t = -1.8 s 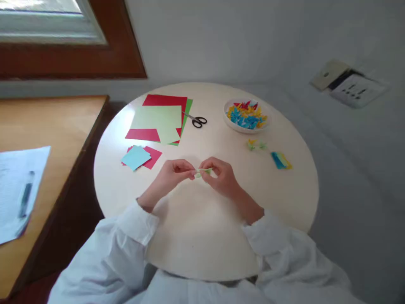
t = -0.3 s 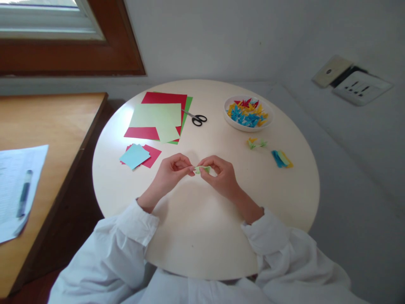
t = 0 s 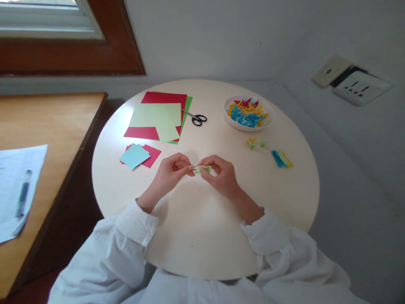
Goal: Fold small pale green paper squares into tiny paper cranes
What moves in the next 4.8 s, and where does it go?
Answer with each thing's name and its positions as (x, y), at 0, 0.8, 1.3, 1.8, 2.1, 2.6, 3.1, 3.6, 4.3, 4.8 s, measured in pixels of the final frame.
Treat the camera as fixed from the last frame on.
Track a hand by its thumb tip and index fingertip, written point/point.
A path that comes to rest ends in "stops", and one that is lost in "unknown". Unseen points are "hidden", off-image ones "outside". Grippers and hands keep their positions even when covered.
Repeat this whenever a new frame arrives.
pale green folded paper crane: (202, 169) (202, 169) (202, 169) (200, 168) (199, 168) (199, 168) (198, 166) (198, 165) (197, 165) (191, 163)
right hand: (200, 169)/(203, 170) (199, 168)/(203, 170) (198, 169)/(202, 170) (200, 164)/(200, 167) (199, 164)/(200, 168) (200, 165)/(200, 169) (202, 165)/(200, 169) (200, 165)/(199, 168) (200, 164)/(198, 168) (198, 166)/(197, 163)

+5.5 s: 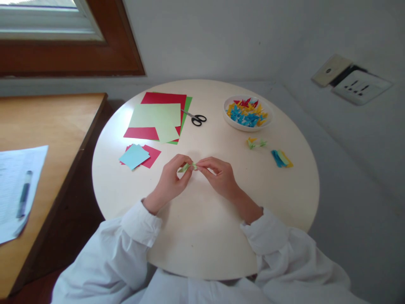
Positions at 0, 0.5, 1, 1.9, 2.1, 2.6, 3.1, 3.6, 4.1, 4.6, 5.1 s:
pale green folded paper crane: (189, 167) (189, 168) (189, 168) (189, 167) (189, 167) (188, 166) (193, 161) (194, 163) (195, 163) stops
left hand: (191, 169)/(193, 168) (191, 167)/(191, 167) (192, 167)/(191, 167) (190, 165)/(188, 164) (191, 166)/(189, 163) (192, 166)/(189, 164) (192, 165)/(190, 160) (190, 166)/(189, 164) (199, 166)/(190, 165) stops
right hand: (198, 167)/(195, 169) (197, 169)/(198, 170) (198, 169)/(200, 171) (200, 165)/(201, 162) (200, 166)/(201, 162) (197, 167)/(200, 164) (201, 164)/(203, 169) (200, 165)/(200, 170) (199, 164)/(196, 167) (200, 165)/(192, 164) (201, 166)/(189, 164)

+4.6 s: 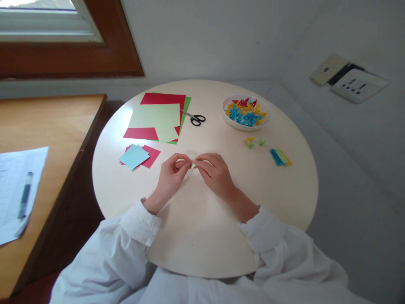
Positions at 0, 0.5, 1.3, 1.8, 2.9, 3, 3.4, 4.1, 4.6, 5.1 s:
pale green folded paper crane: (194, 162) (196, 161) (196, 162) (196, 163) (202, 166) stops
left hand: (193, 164)/(189, 162) (195, 165)/(188, 162) (193, 166)/(189, 164) (195, 171)/(195, 160) (194, 167)/(194, 167) (194, 167)/(195, 168) (195, 168)/(194, 168) (195, 169)/(194, 172) (196, 167)/(192, 167) (197, 167)/(192, 167)
right hand: (199, 164)/(191, 164) (200, 166)/(188, 163) (200, 165)/(198, 160) (203, 161)/(202, 160) (200, 168)/(201, 164) (198, 170)/(200, 166) (197, 169)/(198, 169) stops

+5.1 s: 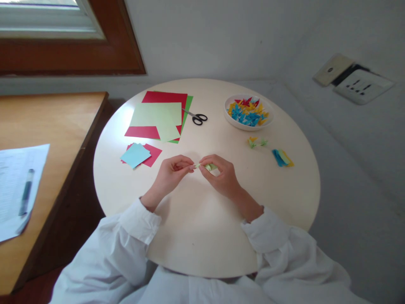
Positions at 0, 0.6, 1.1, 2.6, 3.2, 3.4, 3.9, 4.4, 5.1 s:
left hand: (199, 167)/(194, 167) (197, 167)/(195, 177) (197, 167)/(195, 176) (198, 166)/(199, 172) (199, 167)/(199, 169) (198, 167)/(199, 169) (200, 166)/(201, 169) (202, 167)/(201, 169) (203, 168)/(202, 173)

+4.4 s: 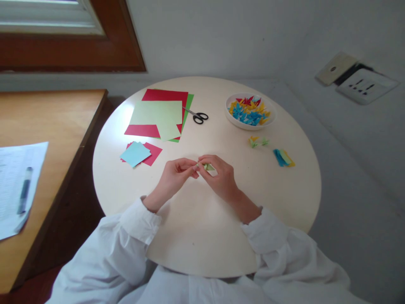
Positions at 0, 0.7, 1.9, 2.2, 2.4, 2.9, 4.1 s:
pale green folded paper crane: (206, 167) (207, 167) (191, 162) (191, 165) stops
left hand: (202, 167)/(201, 169) (204, 167)/(203, 172) (193, 164)/(187, 164) (196, 168)/(197, 164) (196, 169)/(197, 166) (195, 169)/(195, 168) (198, 167)/(192, 165)

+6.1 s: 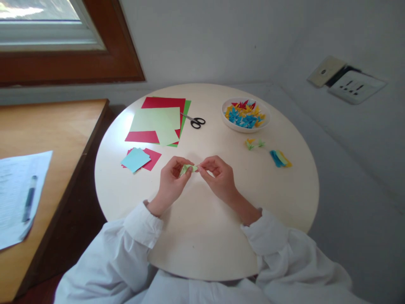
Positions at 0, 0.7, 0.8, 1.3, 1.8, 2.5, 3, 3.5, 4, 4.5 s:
pale green folded paper crane: (189, 169) (191, 168) (192, 168) (193, 168) (195, 167) (194, 165) (197, 166) (196, 170) (200, 170) (200, 171)
left hand: (196, 168)/(190, 165) (194, 171)/(197, 161) (194, 172)/(197, 160) (193, 173)/(197, 159) (193, 174)/(199, 160) (190, 167)/(190, 166) (196, 169)/(195, 169) (195, 169)/(193, 169) (196, 170)/(194, 171) (197, 171)/(195, 173)
right hand: (198, 168)/(202, 167) (197, 167)/(202, 165) (198, 166)/(202, 165) (196, 168)/(199, 162) (196, 167)/(200, 163) (194, 171)/(199, 158) (196, 169)/(195, 168) (195, 170)/(196, 171) stops

